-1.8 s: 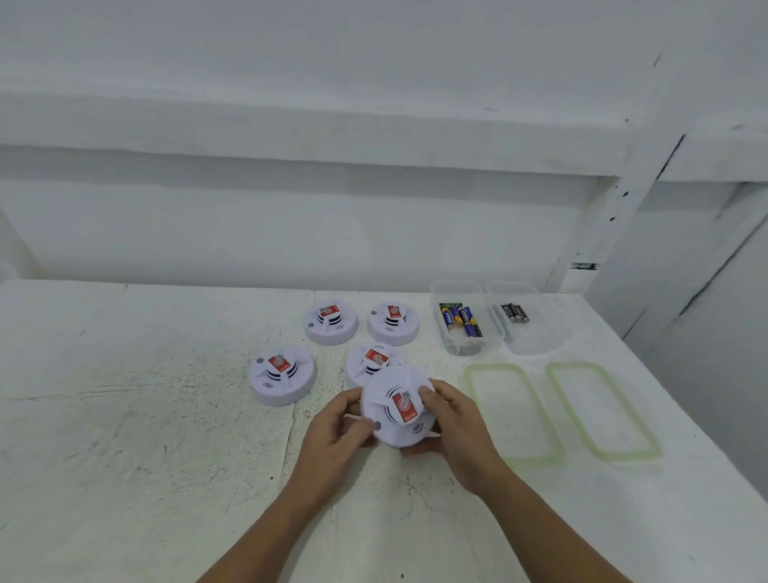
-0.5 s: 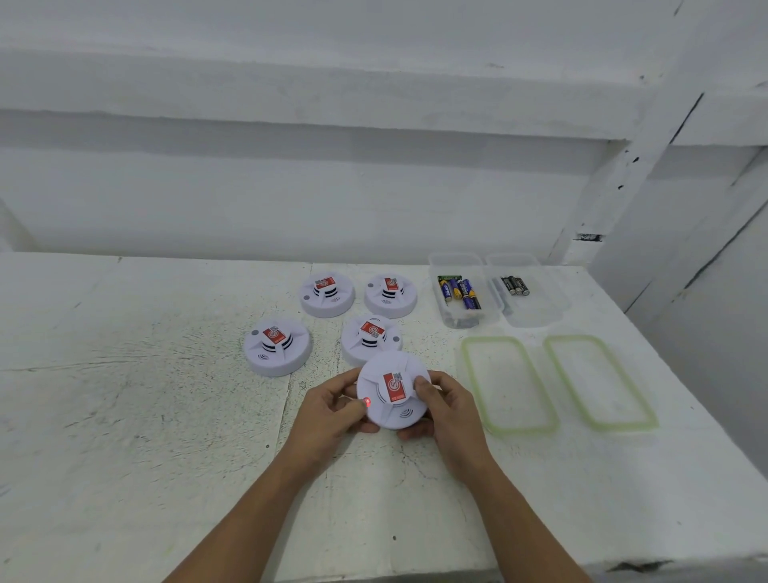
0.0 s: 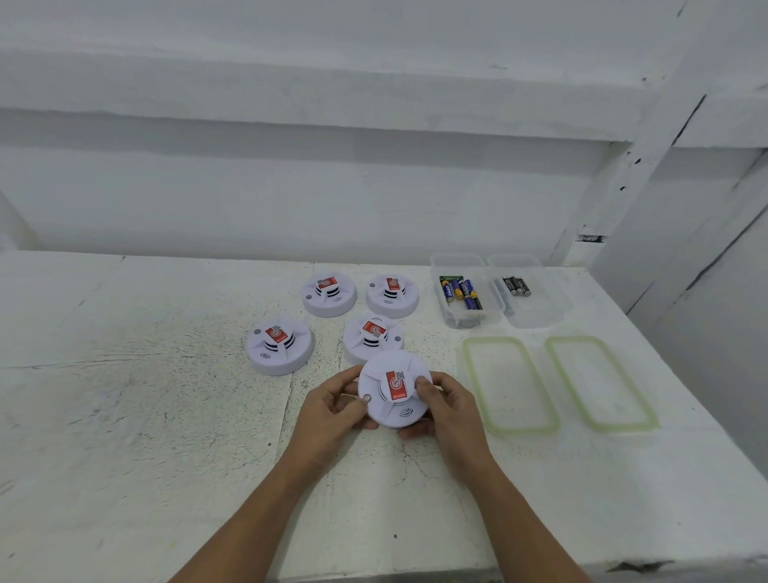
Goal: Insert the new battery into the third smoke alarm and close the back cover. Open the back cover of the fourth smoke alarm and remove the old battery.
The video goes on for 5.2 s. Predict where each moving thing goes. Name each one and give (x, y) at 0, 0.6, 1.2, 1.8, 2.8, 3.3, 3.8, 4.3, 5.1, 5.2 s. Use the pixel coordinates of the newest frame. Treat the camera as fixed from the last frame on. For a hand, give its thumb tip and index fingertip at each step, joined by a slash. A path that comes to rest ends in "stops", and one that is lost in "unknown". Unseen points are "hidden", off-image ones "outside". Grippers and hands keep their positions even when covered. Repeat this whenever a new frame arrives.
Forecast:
white round smoke alarm: (395, 389) (395, 387) (395, 383) (394, 383) (395, 383) (394, 386) (342, 330) (248, 277) (249, 293) (252, 291)
left hand: (369, 401)/(374, 368) (366, 395)/(368, 368) (365, 390)/(362, 369) (367, 393)/(363, 369) (367, 394)/(364, 369) (369, 396)/(363, 371) (307, 333)/(303, 308) (217, 271)/(217, 258) (235, 272)/(220, 262) (242, 263)/(234, 251)
right hand: (418, 379)/(406, 383) (418, 381)/(408, 386) (415, 389)/(410, 379) (416, 387)/(409, 379) (414, 389)/(409, 380) (415, 389)/(409, 379) (356, 333)/(357, 307) (253, 276)/(260, 277) (256, 279)/(266, 274) (273, 266)/(280, 261)

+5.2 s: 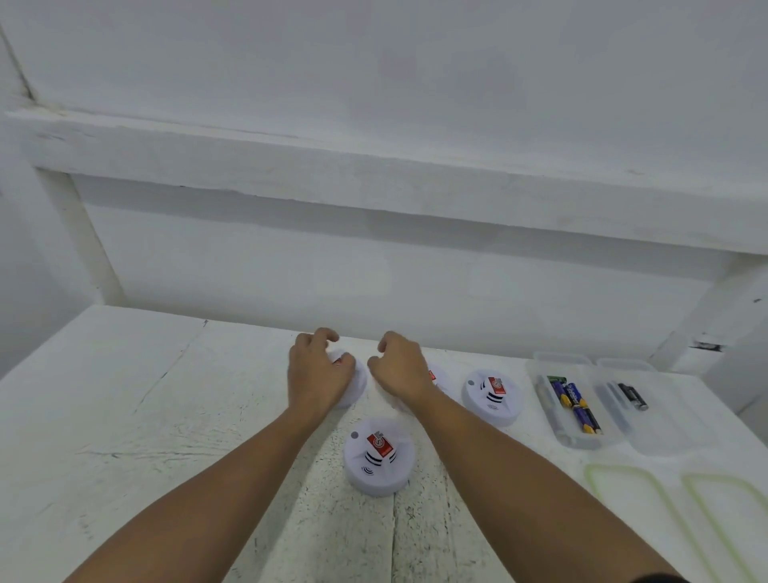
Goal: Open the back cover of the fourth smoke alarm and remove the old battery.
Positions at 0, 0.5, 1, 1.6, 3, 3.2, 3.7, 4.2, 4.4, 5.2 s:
white round smoke alarm: (433, 383) (426, 389) (447, 374) (523, 554) outside outside outside outside outside (521, 582)
white plastic back cover: hidden hidden hidden (529, 548) (527, 582) (525, 582) (533, 578) (565, 519) (556, 515) (564, 524)
left hand: (346, 354)/(337, 338) (411, 390)/(407, 390) (434, 352)/(429, 354) outside/(496, 544) outside/(516, 526) outside/(518, 530) outside/(519, 539) outside/(506, 528) outside/(507, 527) outside/(514, 535)
right hand: (376, 360)/(382, 352) (446, 392)/(449, 394) (475, 351)/(482, 365) (556, 567)/(551, 548) outside/(513, 527) outside/(505, 531) outside (566, 527)/(586, 545) (557, 544)/(570, 531) (550, 518)/(540, 519)

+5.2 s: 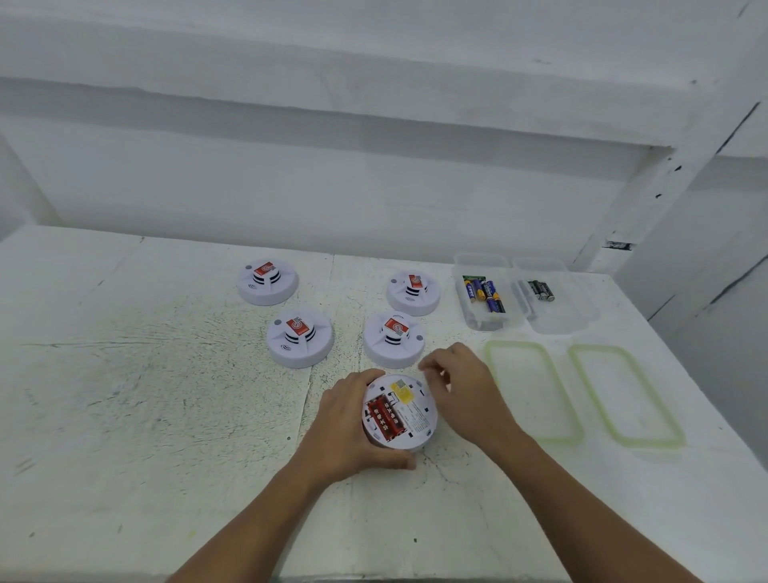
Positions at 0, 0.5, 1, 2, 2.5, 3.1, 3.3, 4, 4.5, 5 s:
white round smoke alarm: (400, 412) (393, 415) (391, 407) (410, 396) (409, 393) (407, 394) (406, 394) (397, 399) stops
red AA battery: (391, 415) (389, 416) (384, 402) (550, 285) hidden hidden hidden hidden hidden hidden
red AA battery: (382, 420) (382, 420) (382, 420) (382, 420) (382, 420) (382, 420) (382, 420) (385, 410) stops
left hand: (419, 468)/(394, 377) (411, 456)/(399, 378) (407, 446)/(402, 389) (426, 448)/(417, 367) (427, 445)/(405, 371) (423, 446)/(402, 370) (421, 449)/(401, 370) (400, 448)/(395, 371) stops
right hand: (429, 367)/(424, 370) (390, 394)/(384, 395) (385, 391)/(391, 391) (551, 282)/(548, 269) (549, 310)/(553, 293) (540, 257)/(534, 258) (449, 336)/(443, 334) (420, 412)/(400, 415) (410, 413)/(402, 411) (403, 411)/(396, 408)

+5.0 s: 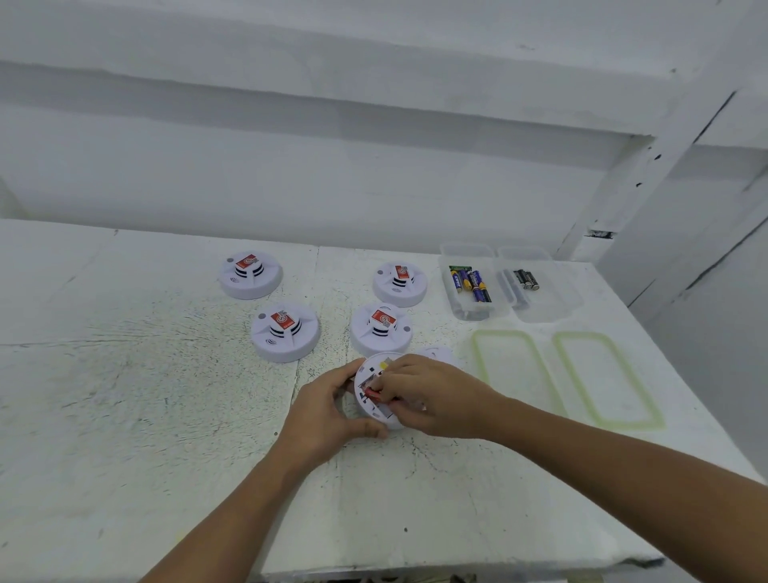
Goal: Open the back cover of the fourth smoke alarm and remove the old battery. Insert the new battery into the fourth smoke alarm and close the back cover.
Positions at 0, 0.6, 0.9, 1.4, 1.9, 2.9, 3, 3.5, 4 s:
red AA battery: (376, 396) (431, 329) (532, 266) (531, 292) stops
blue and yellow AA battery: hidden hidden hidden hidden (468, 281) hidden hidden (472, 280) (433, 311)
right hand: (392, 402)/(385, 399) (445, 335)/(438, 331) (532, 265)/(534, 264) (541, 290)/(542, 291) (536, 283)/(535, 285) (470, 283)/(469, 280) (472, 282)/(469, 279) (471, 272)/(474, 272) (448, 314)/(435, 304)

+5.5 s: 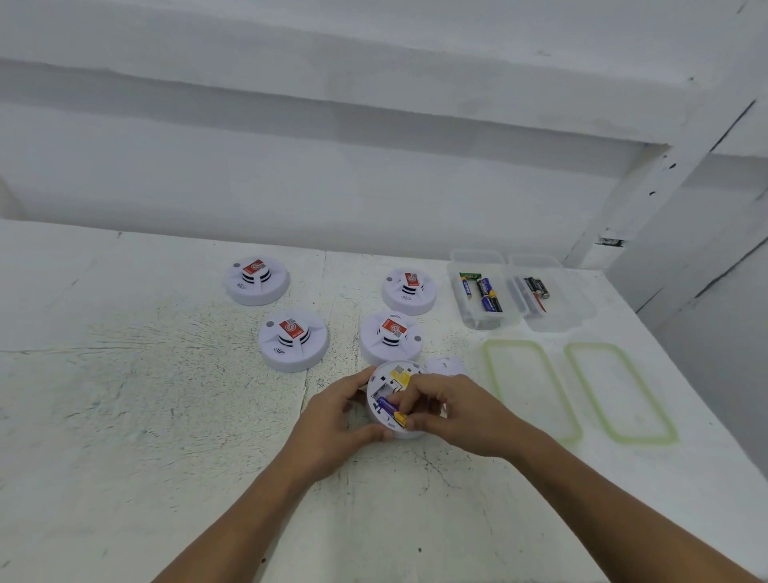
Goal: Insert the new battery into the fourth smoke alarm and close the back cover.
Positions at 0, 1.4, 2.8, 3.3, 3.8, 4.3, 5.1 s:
blue and yellow AA battery: (467, 288) (467, 288) (465, 279) (471, 258) (399, 381) (396, 398) (397, 403)
left hand: (394, 434)/(389, 371) (396, 433)/(387, 368) (400, 441)/(393, 367) (398, 447)/(389, 374) (411, 442)/(393, 363) (408, 427)/(386, 361) (407, 424)/(380, 362)
right hand: (405, 418)/(401, 413) (405, 415)/(386, 414) (474, 288)/(474, 289) (473, 261)/(471, 246) (399, 382)/(387, 369) (391, 397)/(378, 380) (387, 387)/(382, 387)

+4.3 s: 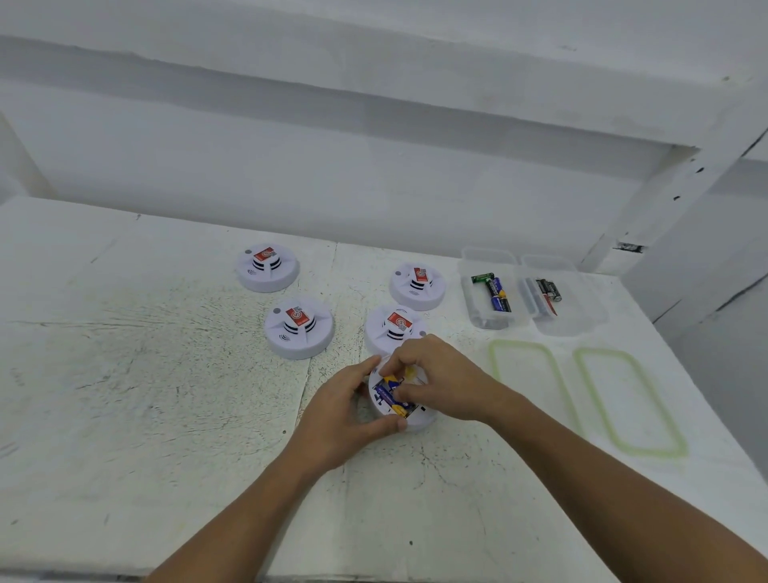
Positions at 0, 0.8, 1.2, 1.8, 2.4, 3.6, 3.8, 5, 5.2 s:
white plastic back cover: (457, 379) (457, 379) (457, 379) (457, 379) (456, 378) (431, 385) (416, 393) (404, 392) (405, 389)
left hand: (407, 421)/(388, 353) (406, 417)/(382, 355) (404, 420)/(381, 355) (406, 424)/(387, 359) (402, 429)/(385, 361) (401, 441)/(385, 360) stops
right hand: (391, 390)/(379, 372) (388, 380)/(382, 379) (389, 382)/(394, 373) (391, 381)/(394, 373) (453, 390)/(466, 404) (433, 404)/(428, 387) (434, 413)/(422, 394) (412, 406)/(382, 371) (407, 409)/(379, 363)

